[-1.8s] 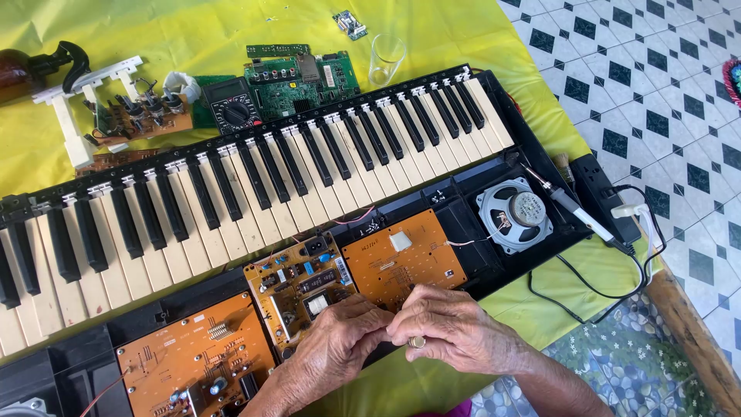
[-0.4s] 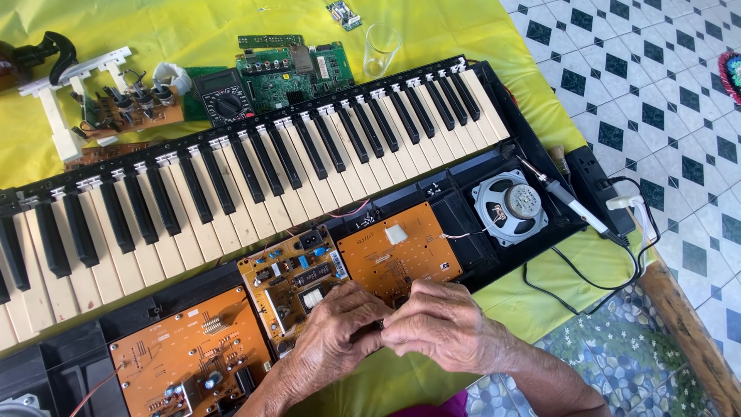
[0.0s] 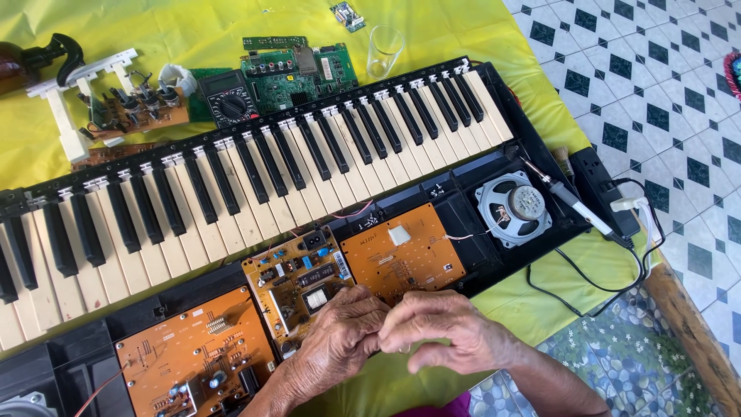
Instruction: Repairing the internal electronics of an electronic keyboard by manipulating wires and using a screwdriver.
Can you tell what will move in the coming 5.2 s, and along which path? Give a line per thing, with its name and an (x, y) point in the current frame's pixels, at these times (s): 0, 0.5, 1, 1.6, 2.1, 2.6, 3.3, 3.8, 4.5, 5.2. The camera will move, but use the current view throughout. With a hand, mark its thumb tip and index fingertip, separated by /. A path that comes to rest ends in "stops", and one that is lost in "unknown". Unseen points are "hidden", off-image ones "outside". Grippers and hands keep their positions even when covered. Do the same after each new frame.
small screwdriver with clear handle and brass cap: (401, 345) (393, 355) (389, 360) (403, 358) (434, 302) (412, 225) (415, 219) (421, 210) (428, 211) (438, 231)
left hand: (395, 345)/(390, 343) (394, 355)/(389, 346) (392, 358)/(395, 349) (381, 352)/(392, 339) (346, 263)/(356, 247) (361, 225)/(366, 229) (370, 216)/(369, 223) (369, 217)/(369, 222) (376, 213)/(373, 222) (371, 236)/(370, 233)
right hand: (408, 374)/(391, 350) (390, 368)/(389, 357) (386, 376)/(379, 366) (389, 381)/(396, 357) (435, 317)/(432, 303) (409, 227)/(406, 216) (415, 222)/(412, 214) (430, 206)/(425, 201) (440, 206)/(435, 203) (464, 235)/(457, 227)

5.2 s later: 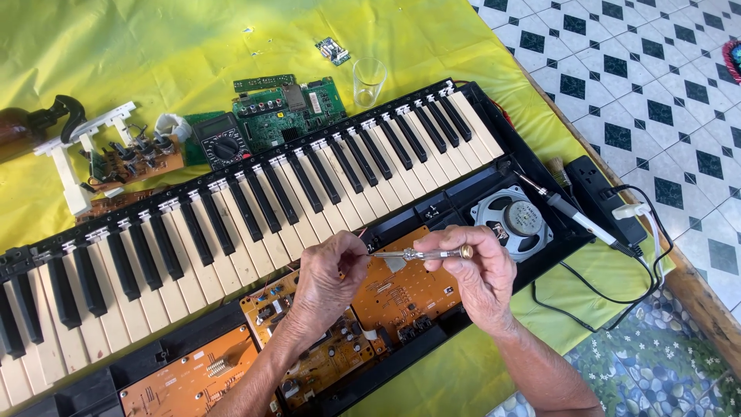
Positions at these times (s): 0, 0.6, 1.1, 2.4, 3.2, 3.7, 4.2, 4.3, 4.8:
small screwdriver with clear handle and brass cap: (426, 254) (429, 276) (448, 278) (378, 294) (390, 264) (375, 274) (367, 273) stops
left hand: (365, 261)/(364, 258) (360, 271)/(363, 274) (369, 269)/(367, 275) (342, 301)/(352, 291) (367, 339)/(348, 321) stops
right hand: (451, 256)/(446, 248) (432, 283)/(432, 271) (450, 281)/(441, 268) (365, 300)/(362, 289) (384, 273)/(378, 259) (377, 279)/(371, 270) (370, 278)/(364, 271) stops

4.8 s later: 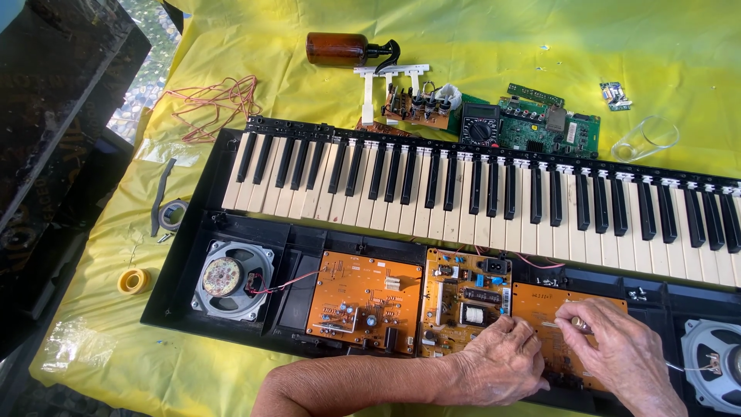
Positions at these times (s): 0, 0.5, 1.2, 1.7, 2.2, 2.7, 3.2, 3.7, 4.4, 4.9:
small screwdriver with clear handle and brass cap: (568, 323) (572, 312) (540, 282) (539, 284) (531, 284) (534, 276) (539, 282) (573, 290) (580, 301) (585, 299)
left hand: (541, 384)/(529, 356) (544, 392)/(528, 349) (561, 413)/(544, 352) outside/(547, 358) outside/(547, 361) (562, 412)/(545, 358) outside/(551, 361) stops
right hand: (568, 332)/(569, 321) (565, 321)/(564, 311) (538, 286)/(539, 289) (533, 289)/(534, 290) (534, 288)/(534, 291) (530, 286)/(535, 289) (536, 291)/(539, 292) (574, 301)/(567, 288) (559, 303)/(576, 293) (561, 302)/(576, 292)

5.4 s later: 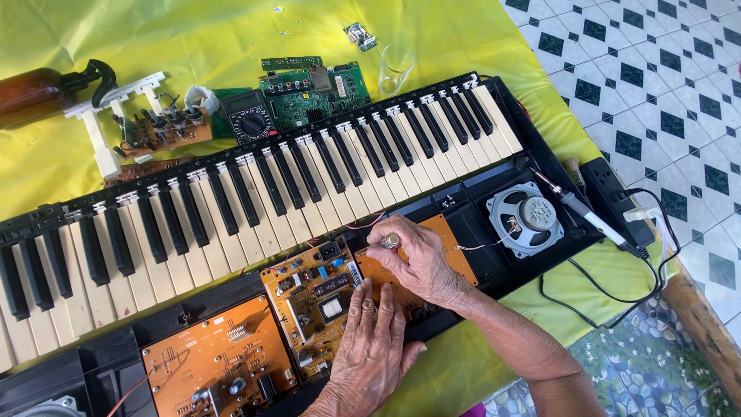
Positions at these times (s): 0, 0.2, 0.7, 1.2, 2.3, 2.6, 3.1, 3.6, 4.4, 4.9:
small screwdriver with clear handle and brass cap: (386, 242) (385, 244) (389, 238) (399, 224) (378, 246) (380, 242) hidden hidden (357, 229) hidden
right hand: (371, 254)/(377, 241) (370, 256)/(376, 242) (373, 249)/(379, 235) (384, 235)/(389, 223) (367, 258)/(378, 237) (374, 250)/(377, 235) (366, 252)/(358, 231) (352, 253)/(371, 243) (375, 245)/(370, 232) (361, 256)/(360, 240)

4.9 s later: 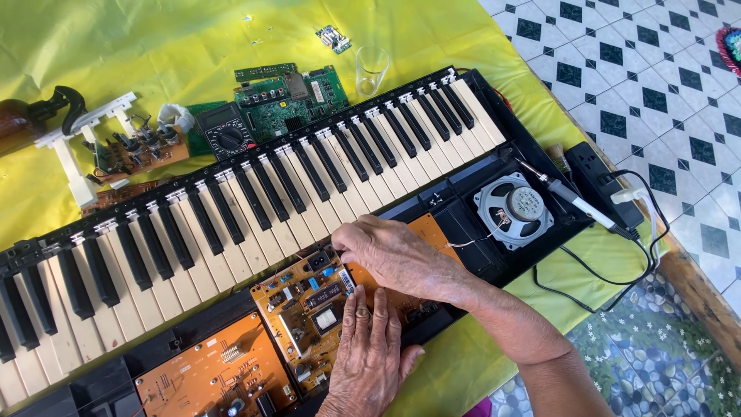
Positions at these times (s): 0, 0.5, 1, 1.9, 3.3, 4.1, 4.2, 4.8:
small screwdriver with clear handle and brass cap: hidden hidden hidden hidden (402, 231) (408, 228) (412, 229) (429, 258)
left hand: (422, 347)/(390, 306) (423, 347)/(390, 305) (426, 347)/(391, 305) (425, 346)/(391, 302) (426, 351)/(391, 311) (426, 351)/(393, 310) (428, 352)/(391, 312) (386, 289)/(373, 251)
right hand: (348, 262)/(345, 247) (338, 264)/(333, 249) (335, 267)/(328, 255) (329, 259)/(336, 246) (392, 238)/(396, 225) (397, 236)/(404, 220) (400, 236)/(407, 219) (421, 269)/(433, 246)

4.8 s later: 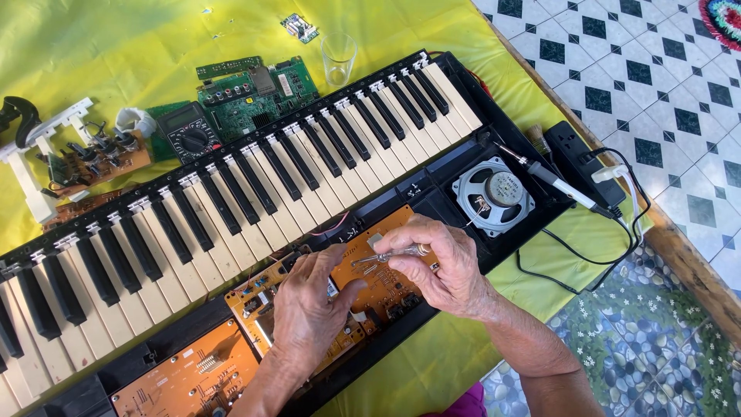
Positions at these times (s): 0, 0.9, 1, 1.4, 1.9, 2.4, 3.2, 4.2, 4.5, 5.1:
small screwdriver with clear handle and brass cap: (394, 254) (394, 282) (397, 281) (446, 251) (444, 270) (427, 274) (420, 280) (422, 273) (461, 255) (466, 286)
left hand: (359, 284)/(343, 246) (364, 273)/(376, 269) (366, 272)/(381, 267) (422, 327)/(408, 297) (402, 351)/(391, 318) (394, 365)/(394, 335) (392, 358)/(393, 334) (390, 358)/(394, 333) (400, 359)/(397, 336) (427, 332)/(434, 276)
right hand: (387, 266)/(397, 241) (374, 275)/(377, 263) (381, 266)/(380, 262) (439, 254)/(442, 253) (436, 285)/(442, 282) (427, 287)/(429, 281) (425, 288)/(425, 276) (423, 279)/(432, 277) (458, 266)/(452, 259) (451, 306)/(451, 287)

